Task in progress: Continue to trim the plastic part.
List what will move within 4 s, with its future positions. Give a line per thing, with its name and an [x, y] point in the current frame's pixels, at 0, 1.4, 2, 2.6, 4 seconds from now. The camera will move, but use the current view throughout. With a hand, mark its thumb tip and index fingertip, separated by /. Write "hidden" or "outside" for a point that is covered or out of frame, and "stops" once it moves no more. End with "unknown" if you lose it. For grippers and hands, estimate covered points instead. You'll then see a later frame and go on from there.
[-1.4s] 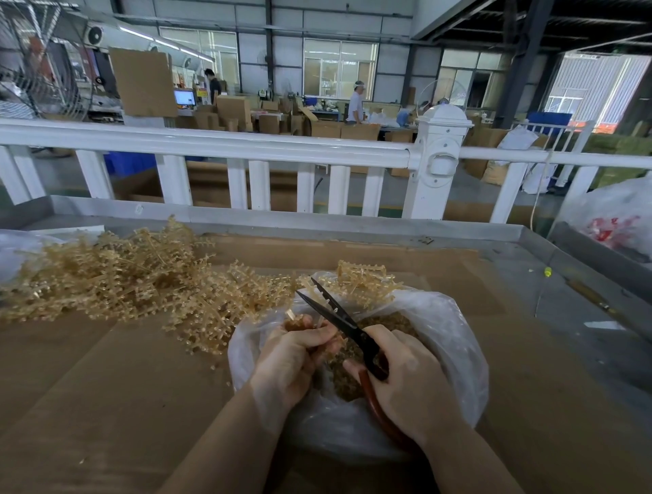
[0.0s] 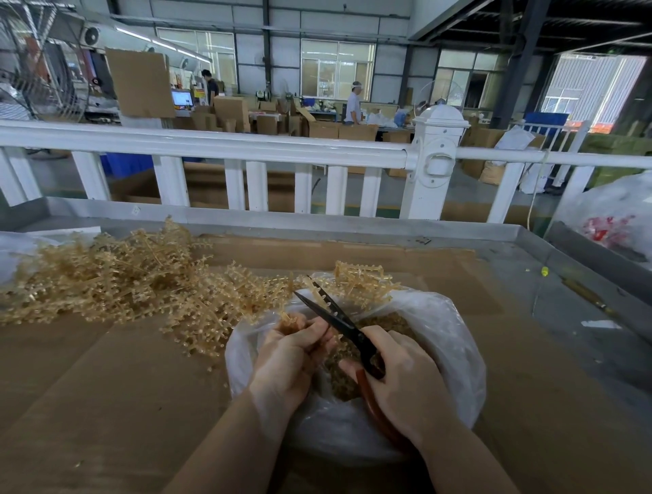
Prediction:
right hand: [339, 358]/[351, 339] [340, 366]/[356, 351] [334, 362]/[352, 344] [339, 359]/[355, 344] [348, 353]/[363, 333]

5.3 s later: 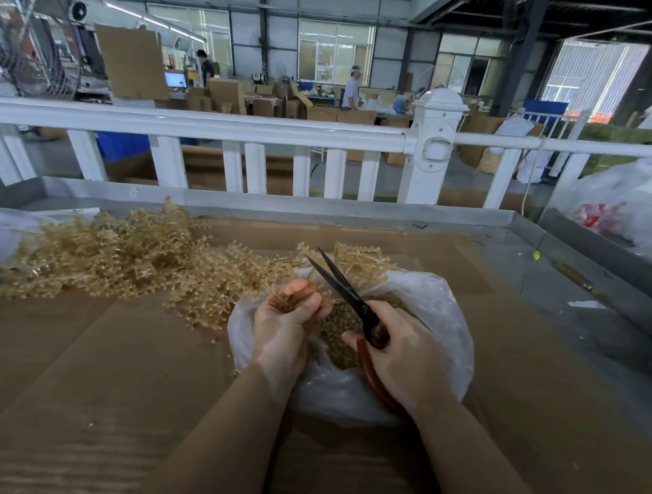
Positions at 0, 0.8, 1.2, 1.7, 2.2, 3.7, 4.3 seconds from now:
black scissors with red handles: [366, 314] [359, 323] [359, 322] [358, 325] [359, 321] [360, 325] [363, 320]
golden plastic sprig: [302, 288] [298, 276] [299, 277] [301, 277] [298, 279] [308, 291] [310, 288]
left hand: [319, 300]/[309, 285] [311, 296]/[306, 279] [316, 301]/[314, 283] [314, 298]/[305, 285] [317, 301]/[304, 280] [322, 311]/[321, 287] [320, 305]/[326, 285]
right hand: [345, 330]/[358, 307] [339, 340]/[351, 313] [340, 341]/[350, 316] [335, 341]/[353, 323] [339, 338]/[351, 313] [337, 340]/[353, 320] [340, 333]/[353, 313]

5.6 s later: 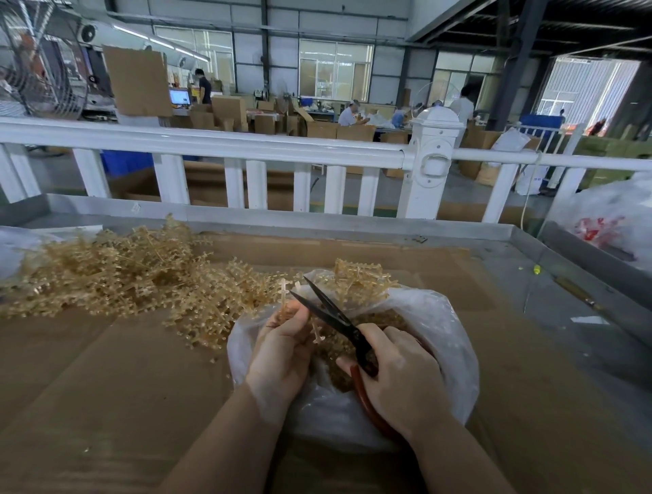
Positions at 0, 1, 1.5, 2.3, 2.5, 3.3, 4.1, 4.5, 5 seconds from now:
golden plastic sprig: [311, 316] [323, 315] [323, 316] [322, 318] stops
left hand: [310, 312]/[316, 301] [322, 317]/[330, 305] [317, 320]/[322, 309] [318, 317]/[327, 303] stops

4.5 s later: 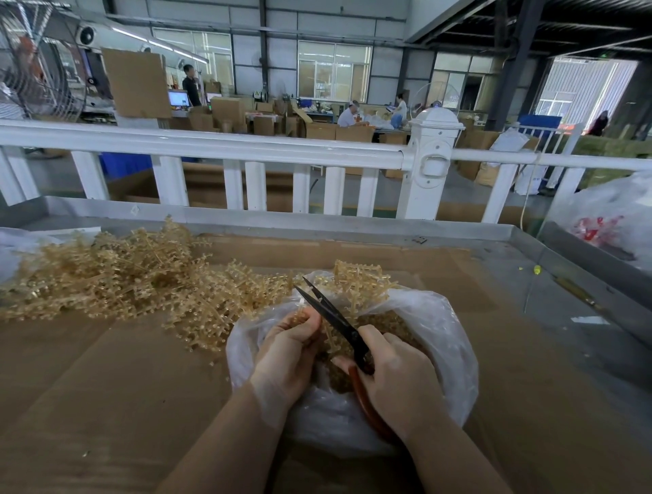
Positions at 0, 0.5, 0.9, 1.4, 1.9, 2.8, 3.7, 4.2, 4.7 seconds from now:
golden plastic sprig: [324, 325] [320, 323] [308, 303] [301, 285] [297, 286] [298, 290] [302, 292] [307, 295] [307, 295]
left hand: [320, 320]/[330, 309] [317, 311]/[326, 307] [310, 310]/[307, 301] [313, 311]/[315, 297] [302, 312]/[303, 294] [304, 314]/[303, 299] [313, 317]/[311, 303] [321, 320]/[319, 299] [321, 319]/[318, 295]

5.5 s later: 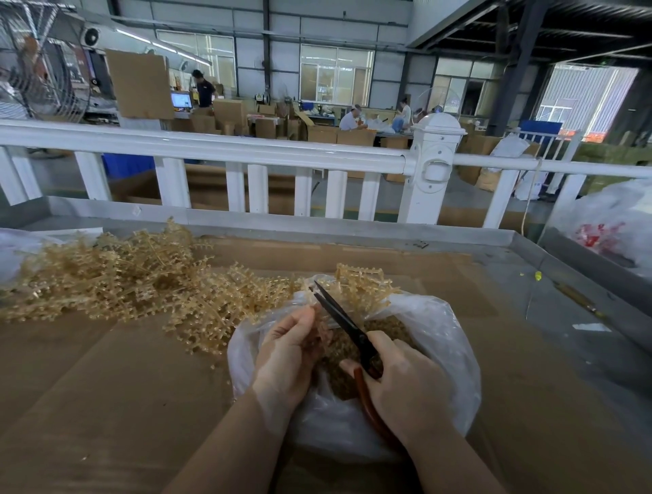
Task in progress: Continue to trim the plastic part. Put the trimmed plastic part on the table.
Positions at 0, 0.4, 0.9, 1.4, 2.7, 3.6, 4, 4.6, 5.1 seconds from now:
black scissors with red handles: [361, 339] [360, 342] [360, 344] [360, 344] [357, 347] [359, 345] [359, 347] [410, 296] [416, 291]
golden plastic sprig: [316, 308] [322, 318] [326, 314] [326, 314] [322, 311] [325, 313] [322, 313] [334, 249] [360, 283]
left hand: [315, 312]/[324, 307] [317, 321]/[321, 311] [326, 328]/[332, 324] [328, 327]/[334, 323] [324, 326]/[325, 316] [332, 333]/[340, 325] [329, 328]/[335, 323] [335, 254]/[338, 244] [349, 290]/[352, 272]
right hand: [343, 362]/[360, 345] [342, 363]/[358, 337] [342, 361]/[356, 341] [339, 359]/[355, 343] [334, 364]/[354, 348] [337, 359]/[350, 343] [334, 362]/[353, 348] [384, 297]/[393, 302] [394, 291]/[401, 293]

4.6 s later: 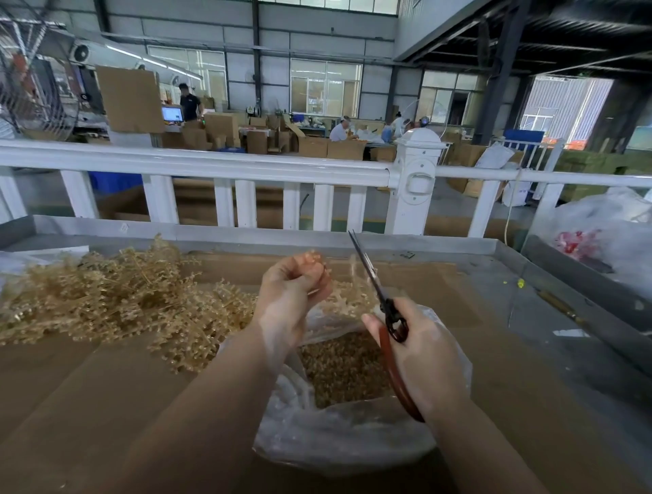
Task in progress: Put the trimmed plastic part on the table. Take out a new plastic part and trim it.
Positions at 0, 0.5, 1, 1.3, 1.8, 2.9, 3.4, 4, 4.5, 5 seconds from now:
black scissors with red handles: [389, 311] [395, 306] [370, 337] [365, 346] stops
golden plastic sprig: [317, 265] [345, 297] hidden hidden hidden hidden hidden hidden hidden hidden
golden plastic sprig: hidden hidden hidden hidden hidden [216, 265] [301, 316] [295, 319] [300, 328] [296, 334]
left hand: [318, 269]/[320, 260] [334, 305]/[337, 286] [340, 320]/[339, 305] [285, 288]/[284, 296] [201, 295]/[206, 288] [234, 290]/[230, 280] [283, 291]/[313, 308] [316, 338]/[300, 324] [315, 328]/[313, 334] [316, 335]/[314, 339]
right hand: [364, 312]/[374, 317] [372, 306]/[382, 308] [360, 340]/[365, 323] [351, 350]/[361, 333] [350, 351]/[362, 333] [350, 350]/[361, 332] [349, 351]/[361, 329] [352, 367]/[361, 338] [349, 366]/[361, 339] [350, 363]/[361, 332]

